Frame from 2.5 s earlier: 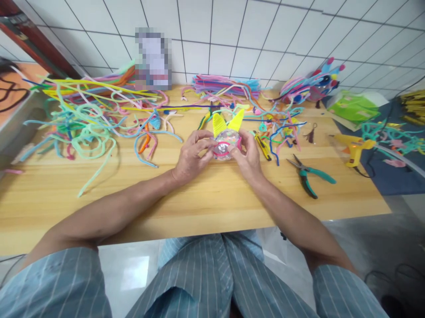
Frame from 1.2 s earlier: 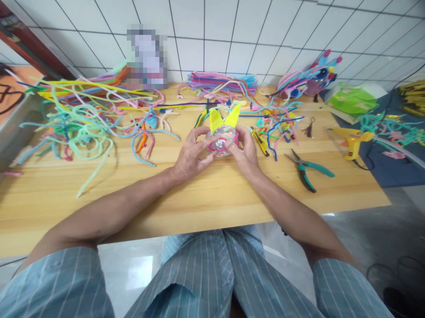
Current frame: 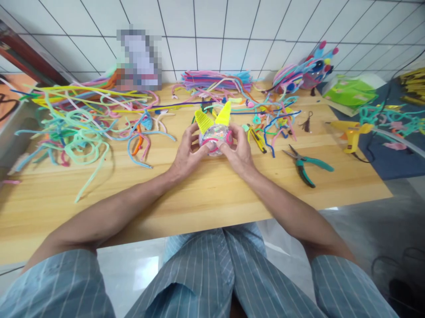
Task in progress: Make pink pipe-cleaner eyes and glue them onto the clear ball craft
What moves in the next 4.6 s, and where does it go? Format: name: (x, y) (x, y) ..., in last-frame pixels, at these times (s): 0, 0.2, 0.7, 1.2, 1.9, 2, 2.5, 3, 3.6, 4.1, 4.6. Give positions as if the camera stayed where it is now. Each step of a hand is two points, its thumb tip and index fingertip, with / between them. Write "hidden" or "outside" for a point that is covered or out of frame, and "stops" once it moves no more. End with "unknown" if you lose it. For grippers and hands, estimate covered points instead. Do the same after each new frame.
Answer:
right hand: (215, 141)/(226, 124) (213, 143)/(224, 124) (214, 145)/(222, 125) (209, 148)/(221, 124) (208, 149)/(218, 123) (209, 149)/(218, 123) (209, 150)/(218, 123) (222, 133)/(227, 119) (239, 137)/(241, 124) (354, 145)/(357, 142) (338, 130)/(351, 138)

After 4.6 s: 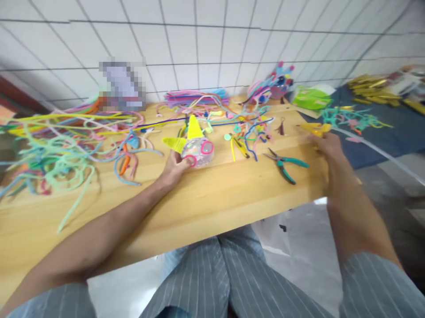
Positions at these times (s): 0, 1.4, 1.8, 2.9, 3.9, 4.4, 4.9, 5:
clear ball craft with yellow ears and pink eyes: (197, 151) (191, 147) (193, 147) (192, 147) (192, 147) (193, 148) (191, 146) (190, 145)
yellow hot glue gun: (317, 131) (222, 152) (219, 153) (219, 153) (336, 118) (323, 125) (309, 133) (309, 133)
left hand: (192, 159)/(188, 137) (193, 152)/(186, 143) stops
right hand: (303, 131)/(315, 137) (225, 160)/(219, 157) (224, 160)/(216, 156) (223, 161)/(220, 160) (322, 119)/(321, 129) unknown

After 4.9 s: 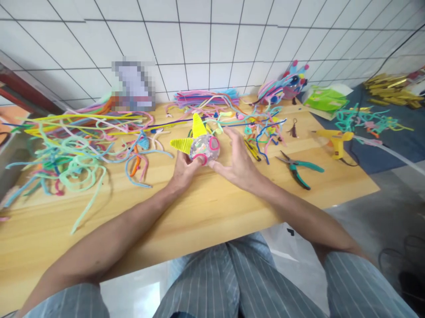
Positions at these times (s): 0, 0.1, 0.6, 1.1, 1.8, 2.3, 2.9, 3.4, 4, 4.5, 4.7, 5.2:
left hand: (207, 154)/(195, 139) (207, 153)/(194, 139) (209, 154)/(196, 139) (211, 155)/(198, 139) (212, 156)/(200, 139) (211, 156)/(199, 138) (206, 155)/(199, 140) (206, 153)/(199, 139) (206, 154)/(198, 139) (202, 154)/(201, 143) (197, 152)/(198, 144) (183, 149)/(186, 154)
right hand: (209, 163)/(220, 128) (203, 163)/(214, 129) (207, 161)/(212, 134) (210, 161)/(211, 136) (210, 161)/(212, 136) (209, 162)/(212, 137) (209, 163)/(212, 138) (210, 161)/(211, 137) (212, 160)/(212, 137) (211, 160)/(213, 137) (212, 159)/(214, 136) (212, 157)/(217, 136)

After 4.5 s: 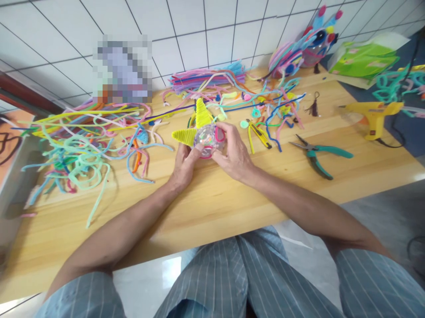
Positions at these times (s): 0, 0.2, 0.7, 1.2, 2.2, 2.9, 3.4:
left hand: (201, 145)/(200, 133) (195, 144)/(197, 134) (181, 141)/(185, 146) (189, 136)/(192, 142) (204, 148)/(198, 132) stops

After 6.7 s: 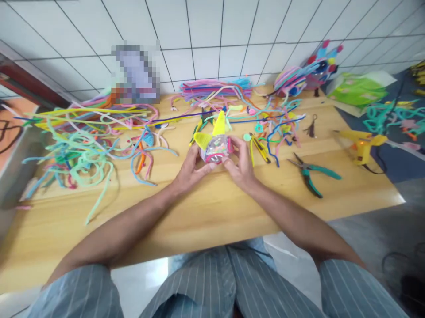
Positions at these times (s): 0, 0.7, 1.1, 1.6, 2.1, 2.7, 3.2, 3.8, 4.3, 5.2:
left hand: (215, 166)/(210, 145) (217, 160)/(215, 149) (208, 155)/(208, 146) stops
right hand: (220, 158)/(229, 137) (218, 151)/(226, 134) (216, 154)/(221, 135) (222, 146)/(221, 137) (220, 146)/(219, 137) (219, 147)/(218, 139) (222, 147)/(220, 139) stops

